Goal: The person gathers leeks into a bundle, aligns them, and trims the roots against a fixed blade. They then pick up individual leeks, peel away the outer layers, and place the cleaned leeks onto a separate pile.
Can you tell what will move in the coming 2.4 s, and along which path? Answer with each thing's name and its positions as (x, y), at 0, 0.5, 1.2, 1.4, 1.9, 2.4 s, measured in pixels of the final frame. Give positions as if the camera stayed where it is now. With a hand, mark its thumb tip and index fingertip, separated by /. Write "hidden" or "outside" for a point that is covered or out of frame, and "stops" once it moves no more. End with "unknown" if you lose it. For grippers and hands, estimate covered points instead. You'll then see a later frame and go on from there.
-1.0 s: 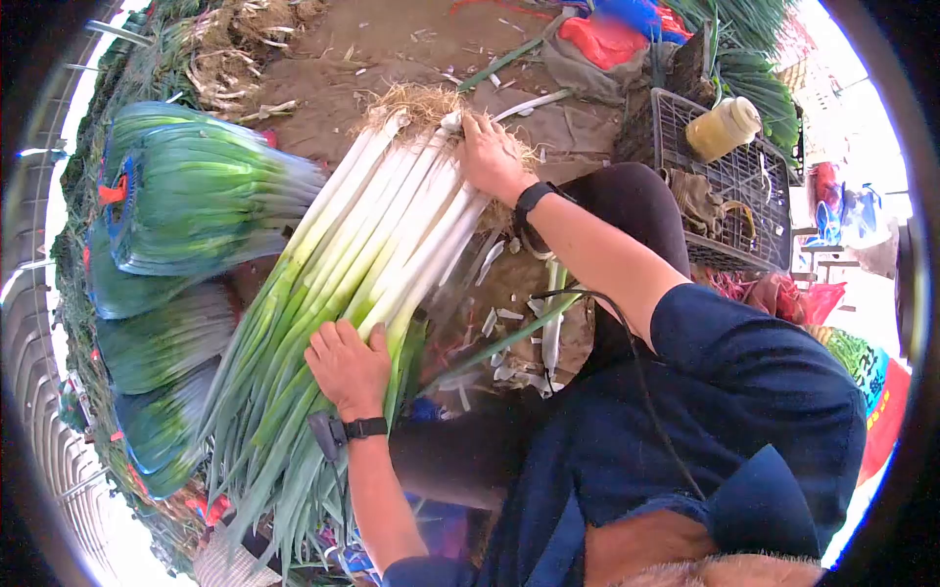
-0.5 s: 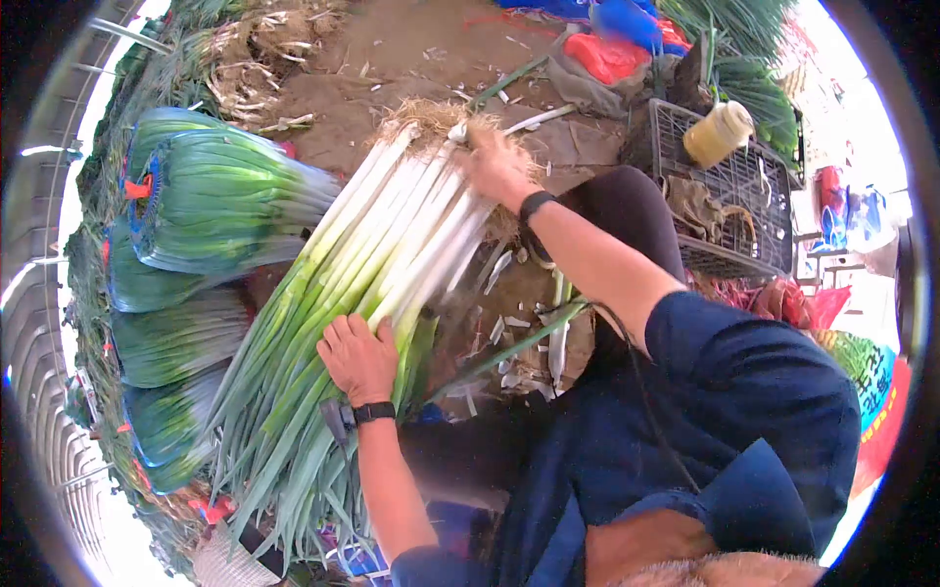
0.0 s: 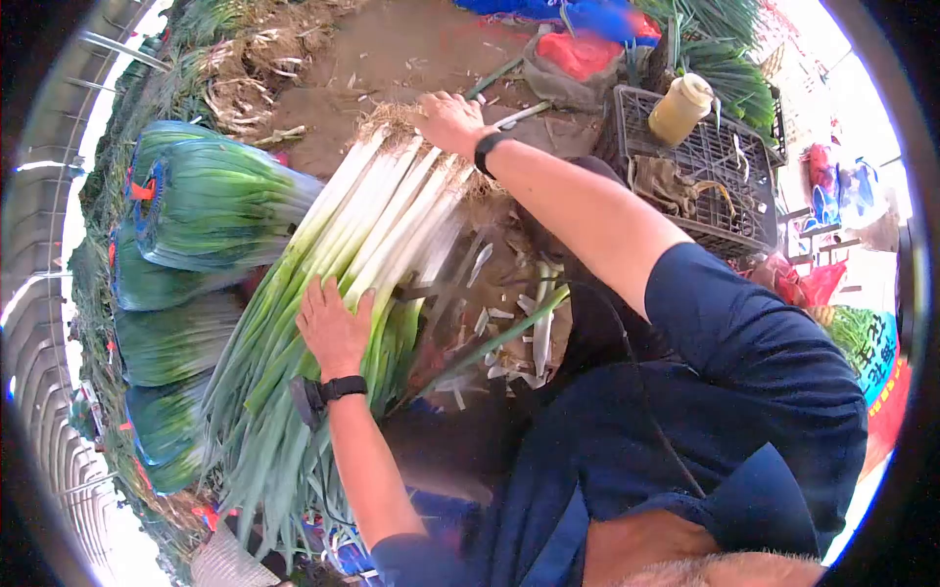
bundle of peeled leeks: (350, 271) (345, 259) (344, 240) (347, 227) (354, 215) (364, 215)
left hand: (360, 297)/(329, 288) (307, 264)/(284, 246) (325, 272)/(298, 248) (325, 275)/(299, 251) (315, 238)/(283, 237) (318, 244)/(282, 242)
right hand: (413, 119)/(422, 104) (370, 148)/(367, 132) (439, 159)/(443, 157) (424, 144)/(430, 145) (420, 134)/(438, 136) (425, 135)/(441, 140)

